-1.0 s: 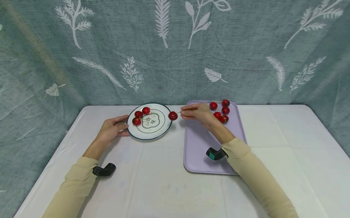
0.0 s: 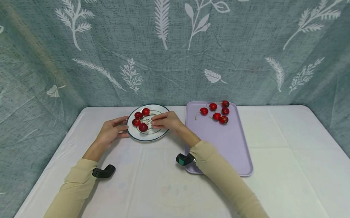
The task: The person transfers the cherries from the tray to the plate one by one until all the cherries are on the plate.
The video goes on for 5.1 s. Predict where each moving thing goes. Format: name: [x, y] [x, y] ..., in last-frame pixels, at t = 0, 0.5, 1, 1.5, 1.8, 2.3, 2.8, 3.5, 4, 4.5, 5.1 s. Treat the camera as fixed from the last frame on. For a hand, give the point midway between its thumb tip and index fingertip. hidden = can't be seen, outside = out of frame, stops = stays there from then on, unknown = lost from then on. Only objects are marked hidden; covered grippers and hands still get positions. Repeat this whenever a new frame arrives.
red cherry: [143, 127] [135, 131] [138, 129] stops
right hand: [146, 121] [138, 125] [139, 123] [142, 118] [147, 109] [168, 98] [189, 101] [212, 111] [216, 120] stops

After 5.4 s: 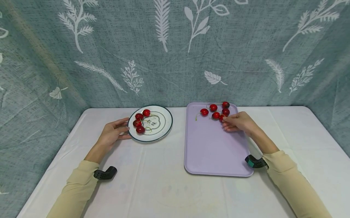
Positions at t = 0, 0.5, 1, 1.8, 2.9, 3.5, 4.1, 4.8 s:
red cherry: [223, 118] [213, 111] [198, 114] [174, 123] [150, 132] [148, 133] [151, 133] [151, 133]
right hand: [214, 120] [212, 115] [201, 116] [177, 122] [153, 128] [151, 129] [158, 123] [190, 107]

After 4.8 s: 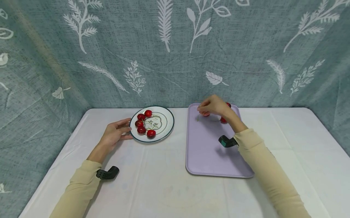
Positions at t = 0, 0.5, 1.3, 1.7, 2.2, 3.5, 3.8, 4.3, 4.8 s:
red cherry: [223, 121] [223, 121] [225, 128] [216, 132] [217, 132] [183, 128] [174, 129] [165, 130] [158, 132]
right hand: [191, 110] [206, 114] [209, 122] [208, 123] [203, 126] [175, 116] [167, 117] [160, 118] [153, 121]

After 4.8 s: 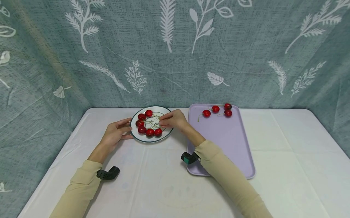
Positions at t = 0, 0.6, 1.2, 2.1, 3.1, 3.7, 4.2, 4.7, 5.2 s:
red cherry: [228, 113] [228, 113] [228, 113] [228, 113] hidden [233, 111] [229, 109] [217, 114] [208, 110]
right hand: [153, 121] [150, 124] [150, 124] [173, 103] [210, 113] [218, 116] [224, 114] [215, 111] [204, 105]

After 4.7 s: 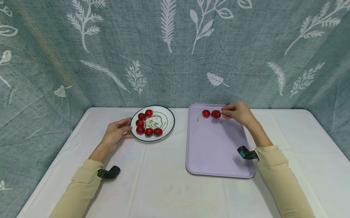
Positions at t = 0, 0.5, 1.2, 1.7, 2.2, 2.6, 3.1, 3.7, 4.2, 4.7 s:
red cherry: [217, 114] [207, 110] [197, 113] [182, 121] [172, 124] [165, 128] [164, 129] [164, 126] stops
right hand: [214, 111] [204, 105] [188, 103] [172, 113] [162, 117] [156, 120] [155, 121] [157, 119] [169, 113] [181, 111]

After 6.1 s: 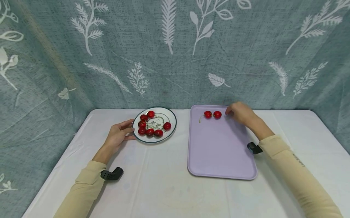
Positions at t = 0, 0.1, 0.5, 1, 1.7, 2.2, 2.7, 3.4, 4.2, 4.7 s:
red cherry: [231, 113] [231, 114] [229, 114] [225, 113] [206, 107] [190, 110] [176, 111] [165, 114] [158, 113] [158, 112]
right hand: [220, 114] [221, 115] [218, 113] [215, 107] [199, 101] [185, 104] [174, 106] [166, 109] [161, 112] [161, 113]

